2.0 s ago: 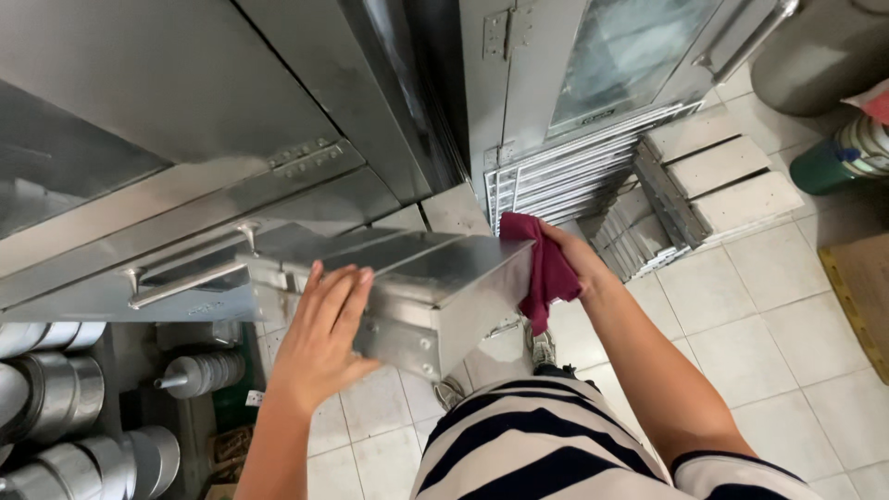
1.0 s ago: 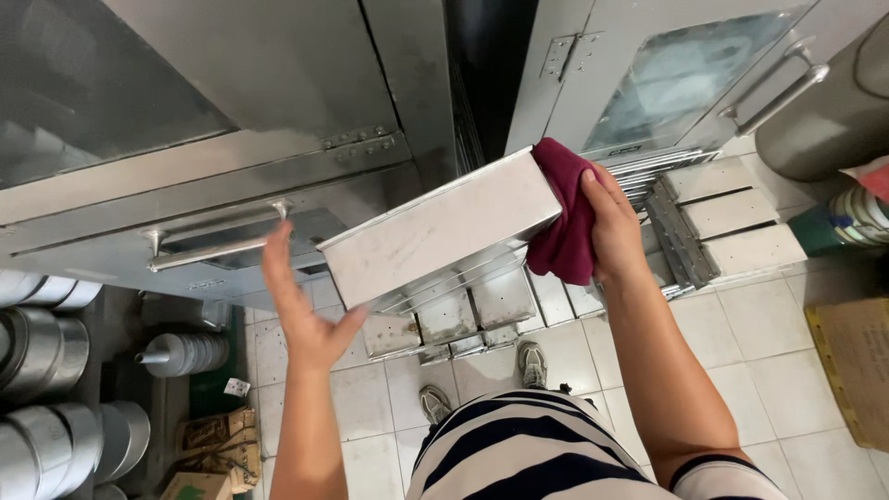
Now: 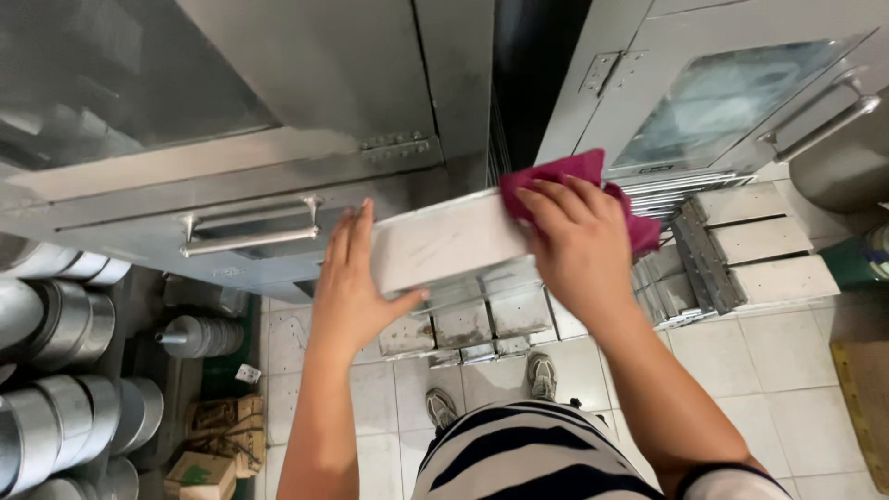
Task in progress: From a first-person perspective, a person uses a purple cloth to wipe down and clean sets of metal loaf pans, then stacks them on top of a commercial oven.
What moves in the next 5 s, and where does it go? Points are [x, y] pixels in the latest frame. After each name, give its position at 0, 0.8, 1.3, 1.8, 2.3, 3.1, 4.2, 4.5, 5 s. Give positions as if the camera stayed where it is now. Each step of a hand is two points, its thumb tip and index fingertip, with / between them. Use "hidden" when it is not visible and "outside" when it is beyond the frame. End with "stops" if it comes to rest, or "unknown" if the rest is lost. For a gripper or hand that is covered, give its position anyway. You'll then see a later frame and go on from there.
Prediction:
set of joined metal loaf pans: [465, 247] [461, 254] [444, 269] [453, 310] [467, 297] [450, 309] [440, 305] stops
purple cloth: [572, 197] [568, 222] [549, 258] [560, 288] [585, 240] [401, 282] [471, 259] [451, 243] [512, 271]
left hand: [424, 308]/[365, 208] [412, 318]/[341, 225] [393, 327]/[323, 238] [392, 370]/[341, 283] [402, 354]/[381, 309] [374, 348]/[370, 308] [369, 351]/[350, 309] [368, 348]/[348, 305] [365, 350]/[348, 320]
right hand: [522, 226]/[517, 199] [590, 216]/[592, 195] [558, 251]/[563, 237] [564, 258]/[540, 277] [589, 233]/[590, 209] [395, 298]/[367, 295] [477, 274]/[456, 261] [444, 245]/[427, 233] [512, 278]/[491, 267]

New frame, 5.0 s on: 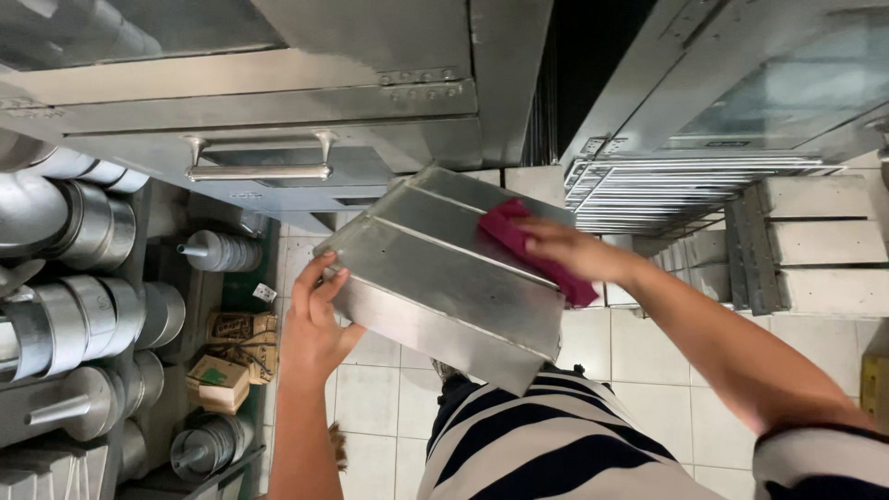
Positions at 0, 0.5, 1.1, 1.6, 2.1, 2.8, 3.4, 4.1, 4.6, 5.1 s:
set of joined metal loaf pans: [447, 275] [453, 273] [453, 273] [451, 276] [447, 282] [440, 290] [436, 289] [454, 272] [486, 227] [474, 214]
purple cloth: [531, 250] [484, 289] [474, 196] [546, 217] [424, 260] [412, 293] [469, 214] [553, 245] [686, 161] [677, 156]
left hand: [360, 312]/[343, 282] [354, 316]/[345, 285] [356, 313]/[347, 274] [356, 312]/[345, 278] [351, 320]/[339, 286] [352, 327]/[340, 291] [346, 323]/[338, 293] [365, 317]/[352, 257] [421, 299]/[370, 218] [408, 282]/[360, 201]
right hand: [529, 259]/[508, 241] [473, 312]/[447, 287] [460, 198]/[449, 186] [531, 217]/[532, 211] [417, 276]/[399, 255] [404, 314]/[378, 292] [456, 219]/[444, 206] [549, 205]/[522, 216] [744, 138]/[720, 139] [632, 183]/[681, 157]

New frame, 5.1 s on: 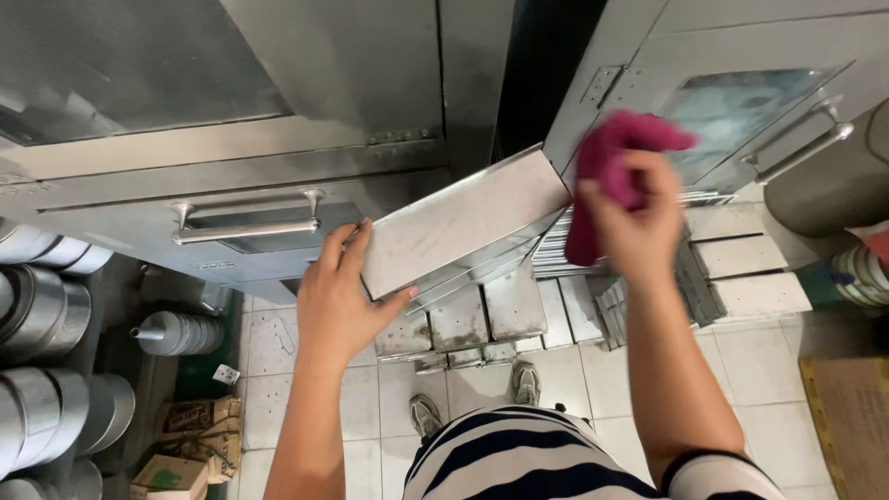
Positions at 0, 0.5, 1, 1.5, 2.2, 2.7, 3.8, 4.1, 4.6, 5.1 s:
set of joined metal loaf pans: [465, 233] [467, 228] [436, 236] [445, 229] [447, 215] [441, 219] [425, 218] [418, 214] [422, 215] [432, 212]
purple cloth: [614, 174] [403, 227] [505, 175] [525, 154] [544, 178] [550, 160] [445, 169] [470, 231] [417, 279] [516, 220]
left hand: [413, 300]/[368, 231] [398, 312]/[308, 212] [407, 297]/[340, 214] [409, 289]/[353, 219] [405, 268]/[348, 205] [404, 272]/[348, 207] [358, 252]/[342, 200] [327, 239]/[324, 196] [344, 246]/[335, 200] [355, 243]/[342, 201]
right hand: [585, 198]/[617, 174] [372, 322]/[378, 281] [448, 242]/[456, 216] [513, 221]/[519, 179] [526, 209]/[536, 191] [508, 202]/[529, 180] [403, 263]/[394, 221] [433, 279]/[424, 258] [386, 323]/[392, 310] [486, 264]/[492, 242]

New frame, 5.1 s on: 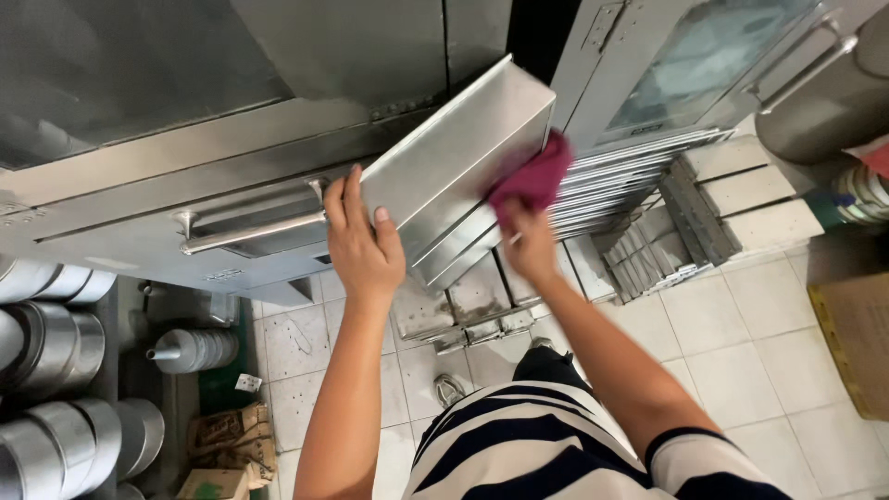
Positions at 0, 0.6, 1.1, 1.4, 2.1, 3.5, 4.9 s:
set of joined metal loaf pans: [456, 178] [467, 171] [480, 172] [479, 180] [467, 189] [455, 221] [458, 212]
purple cloth: [531, 181] [527, 215] [466, 275] [543, 176] [570, 118] [550, 252] [491, 144]
left hand: [381, 220]/[361, 178] [386, 225]/[369, 182] [405, 235]/[381, 188] [409, 246]/[383, 199] [403, 259]/[374, 202] [460, 221]/[369, 202] [443, 210]/[418, 170]
right hand: [505, 230]/[509, 206] [514, 252]/[519, 244] [472, 320]/[463, 310] [522, 223]/[522, 207] [584, 100]/[564, 111] [570, 251]/[560, 267] [479, 164]/[487, 132]

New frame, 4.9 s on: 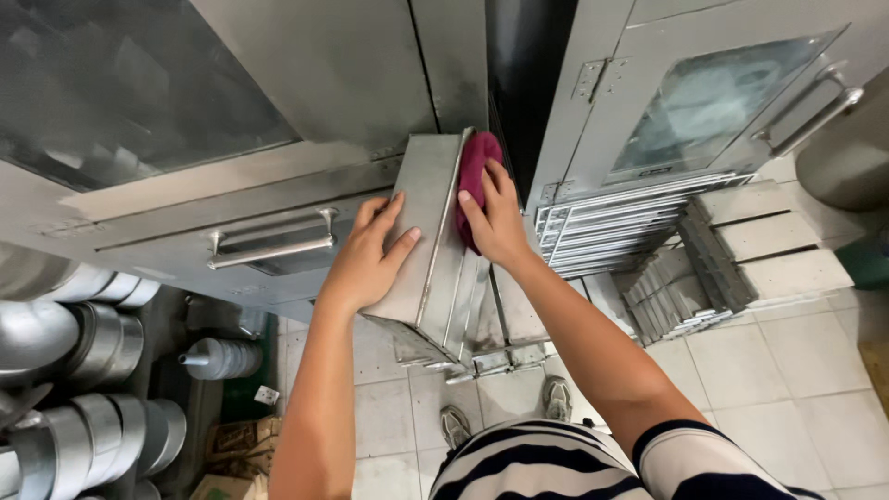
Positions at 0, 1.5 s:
purple cloth: [476, 183] [476, 253]
left hand: [417, 241]/[402, 205] [398, 238]/[387, 202]
right hand: [462, 201]/[475, 172] [471, 255]/[490, 228]

